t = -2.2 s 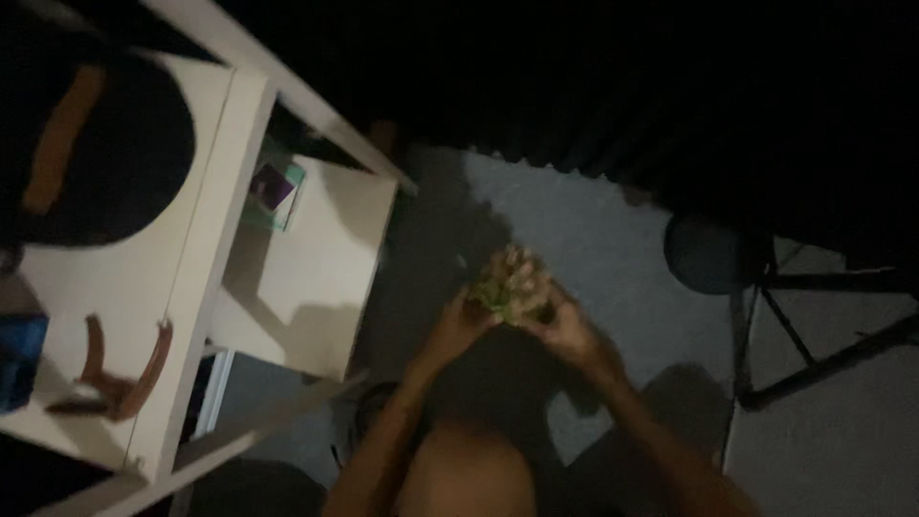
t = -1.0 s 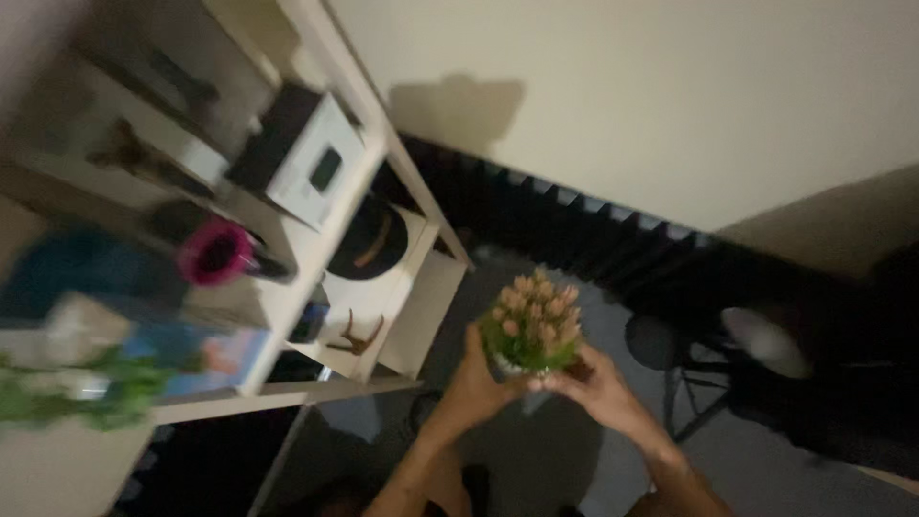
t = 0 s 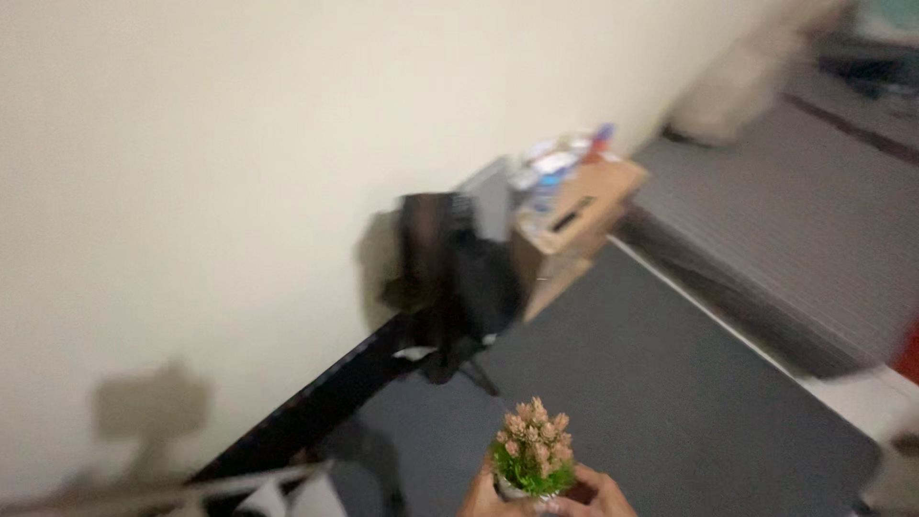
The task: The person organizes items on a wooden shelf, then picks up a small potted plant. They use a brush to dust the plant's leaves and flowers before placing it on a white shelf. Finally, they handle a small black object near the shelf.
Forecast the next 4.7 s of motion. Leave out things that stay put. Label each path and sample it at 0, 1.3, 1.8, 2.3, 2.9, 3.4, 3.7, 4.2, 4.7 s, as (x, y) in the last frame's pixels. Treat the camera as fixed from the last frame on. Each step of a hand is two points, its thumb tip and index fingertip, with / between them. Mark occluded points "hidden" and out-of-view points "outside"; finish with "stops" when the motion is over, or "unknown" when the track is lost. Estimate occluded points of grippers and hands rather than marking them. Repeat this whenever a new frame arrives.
small pink-flowered plant in white pot: (531, 457) outside outside outside outside outside outside outside outside
left hand: (544, 498)/(517, 425) outside outside outside unknown
right hand: (549, 497)/(545, 465) outside outside outside outside outside outside outside outside

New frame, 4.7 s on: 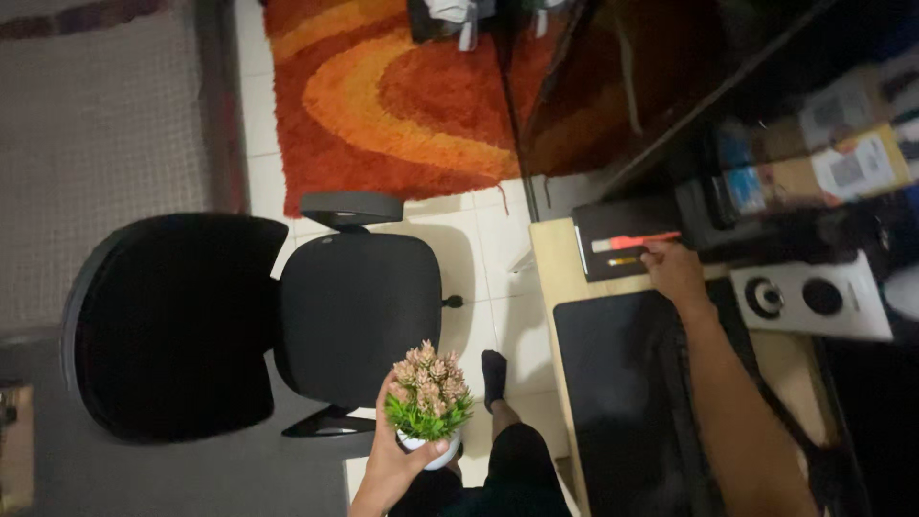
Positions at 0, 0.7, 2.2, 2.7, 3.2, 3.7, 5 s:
small pink-flowered plant in white pot: (428, 405) (425, 413) outside outside outside outside outside
orange brush with white bristles: (636, 241) (629, 240) outside outside outside outside outside
left hand: (448, 440)/(396, 371) (456, 441)/(386, 397) outside outside outside outside outside
right hand: (643, 255)/(645, 243) (626, 230)/(627, 229) outside outside outside outside outside

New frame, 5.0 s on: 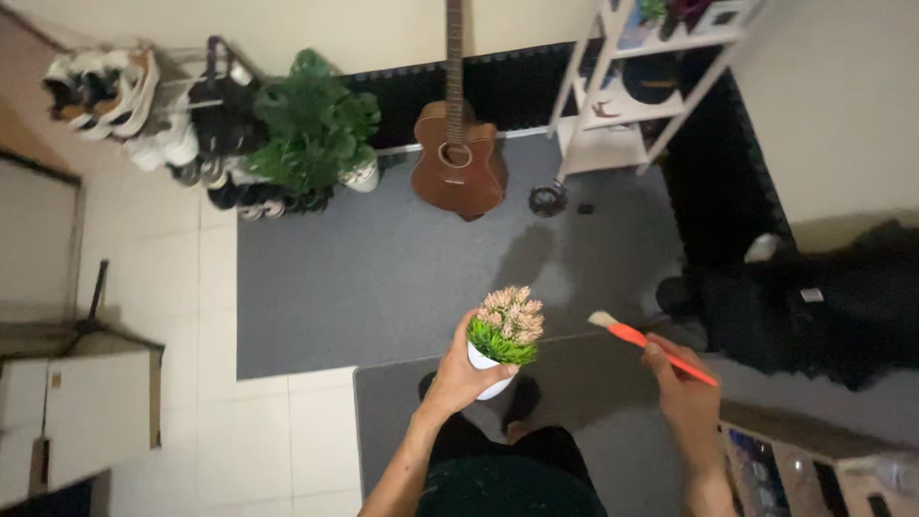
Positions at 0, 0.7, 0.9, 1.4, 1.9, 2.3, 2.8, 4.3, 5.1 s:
small pink-flowered plant in white pot: (503, 339) (492, 331) (484, 328) (459, 320) (411, 321) (385, 337) (348, 344) (372, 330) (369, 347)
orange brush with white bristles: (653, 348) (617, 293) (566, 336) (532, 273) (452, 331) (413, 299) (443, 259) (452, 252) (452, 237)
left hand: (514, 372)/(475, 309) (513, 367)/(461, 311) (505, 364)/(454, 306) (476, 356)/(428, 303) (430, 359)/(391, 320) (403, 373)/(372, 336) (382, 366)/(303, 350) (376, 358)/(351, 311) (369, 388)/(348, 319)
right hand: (653, 348)/(651, 338) (608, 297)/(605, 290) (569, 334)/(565, 322) (528, 294)/(525, 284) (449, 324)/(448, 313) (413, 305)/(414, 294) (443, 257)/(441, 254) (441, 257)/(446, 247) (445, 242)/(445, 227)

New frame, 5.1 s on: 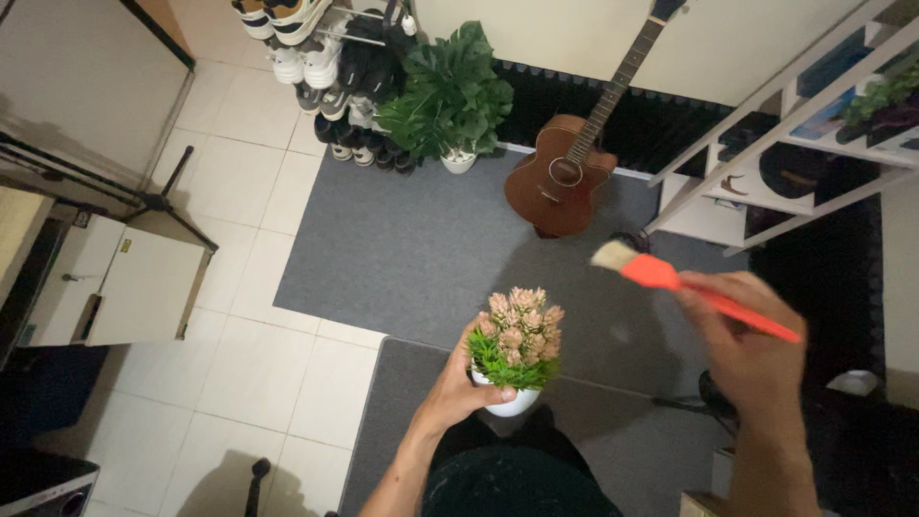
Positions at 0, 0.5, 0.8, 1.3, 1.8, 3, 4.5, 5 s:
small pink-flowered plant in white pot: (514, 352) (501, 355) (498, 360) (469, 362) (452, 352) (499, 366) (506, 293) (498, 284)
orange brush with white bristles: (695, 292) (614, 364) (655, 318) (618, 293) (581, 295) (630, 307) (635, 229) (587, 307)
left hand: (513, 395)/(490, 313) (497, 387)/(482, 313) (475, 384)/(492, 327) (418, 356)/(503, 344) (396, 330)/(487, 325) (469, 346)/(532, 339) (529, 337)/(469, 279) (523, 322)/(468, 276)
right hand: (687, 293)/(687, 277) (612, 369)/(599, 356) (657, 324)/(652, 306) (619, 300)/(617, 286) (579, 304)/(578, 288) (635, 313)/(616, 298) (631, 236)/(624, 225) (585, 329)/(567, 311)

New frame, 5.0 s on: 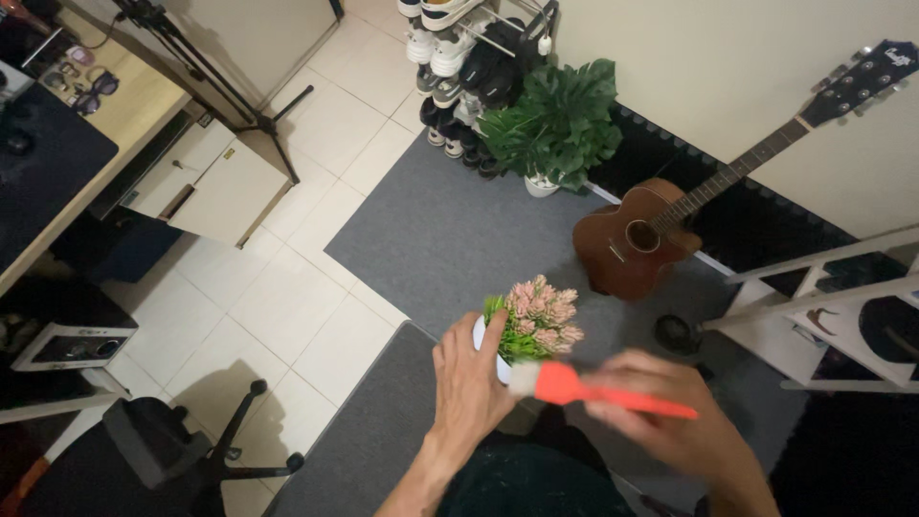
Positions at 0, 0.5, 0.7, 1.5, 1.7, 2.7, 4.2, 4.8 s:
small pink-flowered plant in white pot: (526, 330) (518, 337) (518, 332) (490, 338) (487, 336) (518, 371) (562, 384) (544, 373)
orange brush with white bristles: (603, 393) (646, 343) (591, 402) (592, 408) (611, 404) (694, 376) (761, 438) (664, 435)
left hand: (535, 376)/(501, 312) (528, 385)/(497, 317) (527, 382)/(495, 317) (506, 378)/(459, 320) (511, 375)/(452, 318) (486, 391)/(496, 359) (600, 415)/(535, 409) (578, 405)/(517, 401)
right hand: (592, 415)/(581, 389) (638, 346)/(640, 326) (583, 420)/(576, 396) (588, 421)/(583, 396) (607, 415)/(598, 393) (693, 384)/(686, 372) (747, 431)/(741, 422) (662, 442)/(661, 426)

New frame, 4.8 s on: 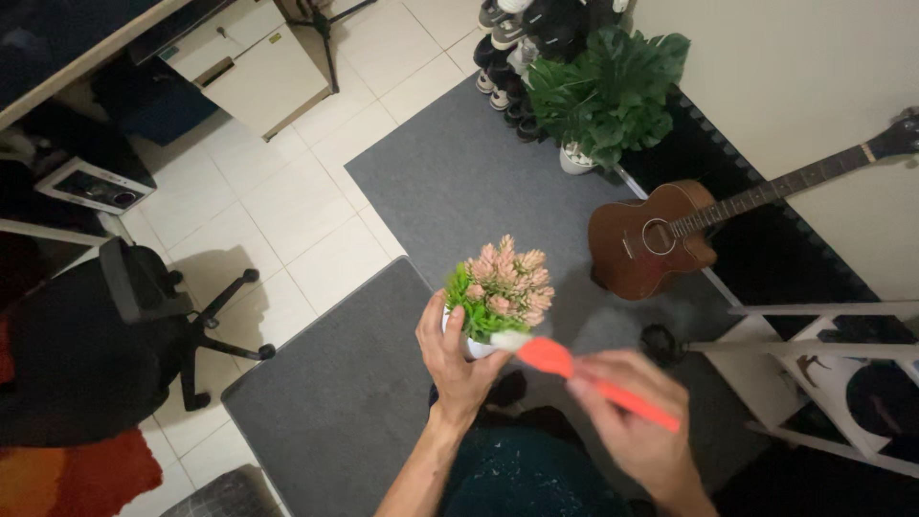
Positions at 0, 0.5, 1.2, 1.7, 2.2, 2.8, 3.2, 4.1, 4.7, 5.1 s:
small pink-flowered plant in white pot: (495, 297) (474, 257) (435, 216) (429, 207) (434, 212) (472, 117) (493, 58) (471, 33) (438, 11) (426, 10)
orange brush with white bristles: (586, 378) (538, 323) (449, 265) (427, 256) (554, 218) (551, 45) outside outside outside outside
left hand: (521, 341)/(458, 310) (487, 303)/(427, 251) (438, 260)/(387, 201) (424, 249)/(384, 185) (414, 252)/(426, 175) (446, 150)/(470, 81) (473, 97)/(473, 12) (448, 71)/outside (411, 37)/outside (404, 40)/outside
right hand: (582, 383)/(586, 369) (528, 324)/(533, 310) (446, 267)/(442, 265) (425, 260)/(421, 256) (539, 226)/(547, 202) (540, 57)/(535, 38) outside (528, 1)/outside outside outside

